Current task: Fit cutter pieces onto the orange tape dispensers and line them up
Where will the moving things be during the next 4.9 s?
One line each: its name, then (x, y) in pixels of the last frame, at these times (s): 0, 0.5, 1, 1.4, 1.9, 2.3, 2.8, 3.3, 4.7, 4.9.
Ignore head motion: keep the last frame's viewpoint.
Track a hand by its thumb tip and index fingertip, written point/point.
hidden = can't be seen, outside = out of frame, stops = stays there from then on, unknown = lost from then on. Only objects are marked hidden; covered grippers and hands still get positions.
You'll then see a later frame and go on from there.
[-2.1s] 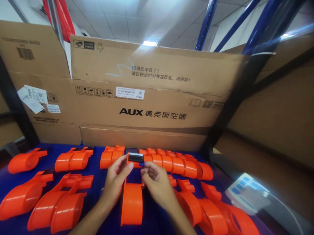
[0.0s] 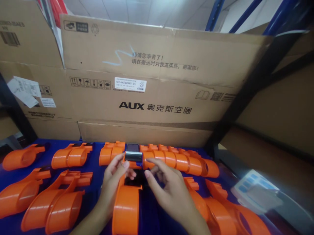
orange tape dispenser: (126, 204) (132, 206) (130, 209) (132, 204) (131, 205) (131, 209) (125, 209) (126, 209) (112, 203) (112, 203)
black cutter plate: (133, 157) (134, 163) (133, 164) (129, 160) (129, 161) (133, 165) (131, 163) (131, 163) (135, 176) (133, 175)
blue plastic clip: (143, 159) (143, 161) (143, 164) (143, 165) (142, 166) (142, 166) (156, 166) hidden hidden hidden
left hand: (129, 159)/(129, 154) (137, 164)/(137, 167) (138, 164)/(137, 167) (134, 159)/(135, 159) (135, 160)/(135, 161) (138, 165)/(139, 162) (136, 162)/(135, 161) (135, 161)/(135, 159) (111, 148)/(124, 159) (113, 149)/(125, 157)
right hand: (148, 170)/(145, 163) (145, 172)/(142, 157) (144, 172)/(139, 160) (144, 171)/(135, 157) (144, 172)/(136, 160) (144, 172)/(140, 166) (158, 164)/(158, 170) (166, 165)/(162, 164) (134, 176)/(132, 174) (136, 172)/(136, 174)

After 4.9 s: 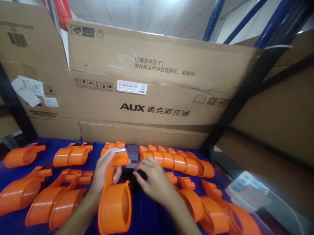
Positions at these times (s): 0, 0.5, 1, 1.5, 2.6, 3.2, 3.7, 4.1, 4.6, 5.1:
orange tape dispenser: (114, 199) (125, 209) (124, 206) (101, 188) (126, 191) (87, 152) (92, 156) stops
orange tape dispenser: (79, 154) (79, 154) (79, 154) (79, 154) (79, 154) (80, 155) (80, 155) (80, 156) (78, 144) (125, 174)
silver metal blade: (120, 150) (138, 164) (139, 160) (148, 162) hidden (126, 195) (126, 195) (126, 195) (126, 195) hidden
left hand: (116, 148)/(126, 156) (133, 160)/(135, 163) (131, 156)/(131, 162) (107, 143)/(109, 154) (106, 150)/(117, 142) (87, 161)/(98, 141) (89, 164)/(100, 143) (74, 165)/(91, 144) (75, 151)/(89, 131) (117, 187)/(136, 186)
right hand: (136, 171)/(136, 173) (138, 165)/(136, 165) (144, 161)/(142, 161) (154, 160)/(152, 165) (134, 200)/(131, 166) (159, 165)/(148, 155) (160, 164)/(147, 160) (161, 164)/(147, 160) (165, 162)/(151, 161) (154, 161)/(151, 147)

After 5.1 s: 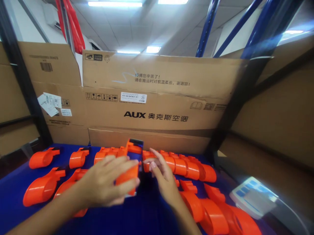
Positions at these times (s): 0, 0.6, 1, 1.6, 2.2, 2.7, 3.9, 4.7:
orange tape dispenser: (128, 171) (141, 194) (135, 193) (139, 196) (114, 186) hidden (132, 199) (130, 198)
black cutter plate: (136, 143) (148, 156) (139, 158) (139, 159) hidden hidden (135, 164) (133, 162)
blue plastic clip: hidden hidden hidden hidden (128, 150) hidden hidden (141, 165)
left hand: (121, 184)/(137, 182) (138, 164)/(139, 150) (136, 161)/(137, 154) (138, 164)/(136, 152) (125, 155)/(128, 153) unknown
right hand: (153, 161)/(151, 150) (146, 163)/(146, 150) (143, 166)/(142, 162) (146, 169)/(140, 169) (144, 167)/(145, 168) (150, 184)/(148, 186) (144, 172)/(140, 161) (145, 173)/(139, 162)

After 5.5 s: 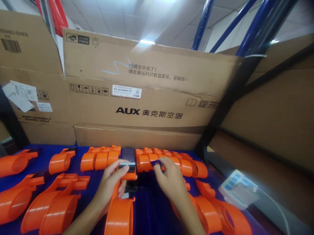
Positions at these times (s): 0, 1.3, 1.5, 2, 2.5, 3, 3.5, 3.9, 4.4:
orange tape dispenser: (120, 211) (109, 202) (109, 203) (111, 205) (121, 215) (121, 215) (97, 201) (102, 200) (126, 185)
black cutter plate: (127, 168) (142, 163) (135, 171) (130, 177) hidden hidden hidden hidden hidden
silver metal blade: hidden (118, 155) (117, 154) (118, 155) (133, 166) (133, 165) (137, 169) (123, 198) (123, 198)
left hand: (129, 164)/(129, 166) (113, 152)/(120, 166) (111, 151)/(118, 168) (113, 152)/(121, 167) (127, 162)/(129, 165) (129, 164)/(129, 167) (106, 150)/(111, 155) (103, 148)/(110, 154) unknown
right hand: (158, 163)/(158, 169) (146, 166)/(143, 161) (141, 171)/(137, 167) (140, 174)/(134, 175) (134, 167)/(132, 166) (137, 165)/(136, 167) (143, 167)/(142, 172) (130, 187)/(123, 182) (127, 211)/(129, 165)

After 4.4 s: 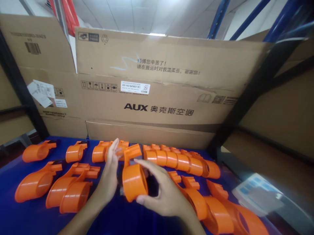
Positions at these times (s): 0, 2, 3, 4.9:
orange tape dispenser: (134, 178) (87, 152) stops
orange tape dispenser: (75, 152) (71, 144) (151, 193) hidden
right hand: (135, 201)/(136, 159) (185, 159)/(165, 159) (151, 160)/(153, 144) (152, 167)/(149, 167)

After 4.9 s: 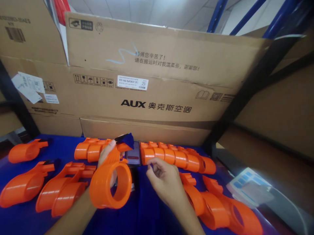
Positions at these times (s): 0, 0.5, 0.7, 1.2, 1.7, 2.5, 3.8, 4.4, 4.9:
orange tape dispenser: hidden (117, 186) (121, 186) (134, 195) (133, 197) (140, 193) (134, 201) (127, 200) (128, 201)
black cutter plate: hidden (128, 143) (130, 145) (138, 153) (138, 156) (133, 153) (136, 159) (132, 156) (133, 157)
blue plastic clip: hidden (137, 146) (139, 150) hidden hidden (142, 155) (145, 161) (159, 159) hidden
right hand: (150, 165)/(147, 165) (143, 177)/(142, 182) (143, 166)/(144, 170) (146, 162)/(146, 148) (147, 165)/(144, 153) (147, 165)/(141, 152) (146, 165)/(142, 160) (160, 158)/(157, 162) (164, 161)/(159, 157)

